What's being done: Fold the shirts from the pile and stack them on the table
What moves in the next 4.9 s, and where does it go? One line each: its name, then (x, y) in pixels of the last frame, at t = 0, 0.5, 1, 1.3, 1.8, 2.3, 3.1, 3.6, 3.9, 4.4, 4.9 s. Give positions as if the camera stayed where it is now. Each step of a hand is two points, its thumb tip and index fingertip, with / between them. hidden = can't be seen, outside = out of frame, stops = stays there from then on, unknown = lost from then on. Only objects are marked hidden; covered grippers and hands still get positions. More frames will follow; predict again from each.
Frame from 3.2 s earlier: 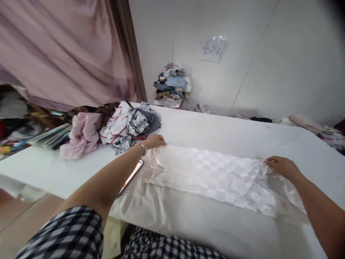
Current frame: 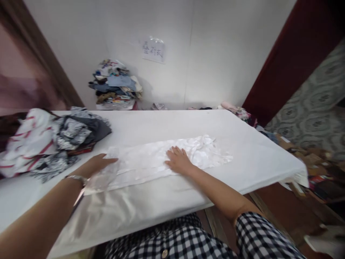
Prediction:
white checked shirt: (162, 160) (185, 157) (187, 156) (189, 153) (182, 153) stops
right hand: (165, 162)/(166, 153) (167, 161)/(165, 154) (184, 144)/(182, 141) (173, 152)/(169, 151) (225, 151)/(221, 149) (223, 158)/(218, 159) (216, 159)/(214, 161) (220, 159)/(216, 157) (216, 156)/(215, 157) (222, 147)/(216, 145) (223, 154)/(220, 152)

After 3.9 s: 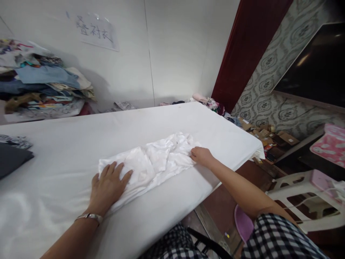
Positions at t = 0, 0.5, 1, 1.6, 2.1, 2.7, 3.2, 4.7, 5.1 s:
white checked shirt: (148, 163) (150, 163) (151, 163) (152, 162) (151, 167) (146, 167) (142, 172) (155, 167) (149, 144)
left hand: (128, 173)/(122, 164) (129, 173)/(124, 165) (129, 172)/(123, 164) (129, 173)/(124, 165) (112, 168)/(105, 163) (89, 180)/(87, 182) (120, 151)/(122, 150) (157, 148)/(155, 136) (139, 120)/(133, 108)
right hand: (192, 155)/(192, 156) (196, 144)/(190, 143) (199, 151)/(195, 150) (193, 167)/(190, 155) (163, 169)/(160, 153) (116, 184)/(121, 165) (142, 156)/(132, 158) (162, 173)/(164, 176) (165, 148)/(166, 149)

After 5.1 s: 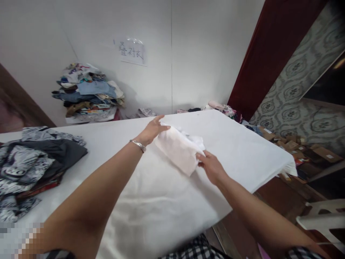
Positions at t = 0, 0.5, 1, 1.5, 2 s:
white checked shirt: (179, 149) (170, 184) (169, 185) (171, 186) (172, 182)
left hand: (171, 127)/(164, 116) (147, 212)/(148, 186) (148, 192)/(144, 181) (149, 205)/(146, 189) (168, 213)/(177, 195)
right hand: (195, 154)/(194, 155) (198, 193)/(191, 197) (193, 179)/(191, 168) (196, 182)/(191, 172) (190, 212)/(186, 207)

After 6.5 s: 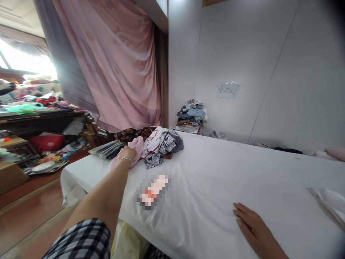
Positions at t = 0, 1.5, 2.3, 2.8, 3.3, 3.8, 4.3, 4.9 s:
dark gray long-sleeved shirt: (177, 145) (236, 183) (228, 179) (214, 177) (244, 170) (230, 185) (231, 184) (221, 184)
left hand: (136, 144)/(132, 142) (234, 192)/(236, 185) (217, 152)/(219, 157) (195, 153)/(194, 157) unknown
right hand: (239, 221)/(231, 212) (266, 198)/(267, 189) (272, 202)/(273, 184) (267, 202)/(262, 200) outside (265, 190)/(262, 186) (267, 218)/(264, 222) (299, 234)/(294, 239)

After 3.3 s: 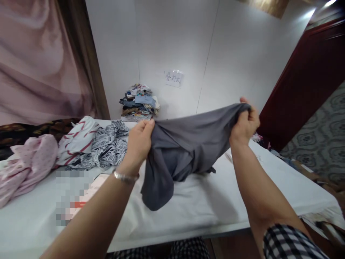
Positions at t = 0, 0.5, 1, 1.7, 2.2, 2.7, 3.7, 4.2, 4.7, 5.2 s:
dark gray long-sleeved shirt: (186, 147) (179, 163) (179, 162) (171, 165) (171, 171) (180, 166) (179, 160) (179, 165) (177, 160) (177, 160)
right hand: (243, 108)/(240, 103) (199, 157)/(198, 155) (201, 175)/(199, 179) (214, 176)/(213, 181) (193, 155)/(194, 148) (217, 146)/(216, 147) (218, 178)/(215, 172) (192, 206)/(183, 198) (206, 187)/(198, 187) (252, 166)/(245, 163)

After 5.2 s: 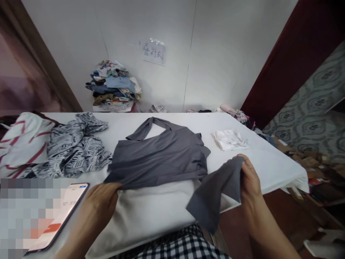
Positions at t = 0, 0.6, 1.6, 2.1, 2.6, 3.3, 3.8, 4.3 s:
dark gray long-sleeved shirt: (162, 157) (162, 157) (166, 162) (166, 164) (168, 154) (167, 148) (167, 150) (163, 150)
left hand: (116, 192)/(124, 188) (126, 196)/(127, 194) (120, 157)/(111, 156) (129, 144)/(126, 144) (132, 134)/(128, 132) (137, 181)/(142, 173) (121, 178)/(130, 175) (122, 181)/(131, 174)
right hand: (243, 160)/(235, 155) (208, 141)/(204, 137) unknown

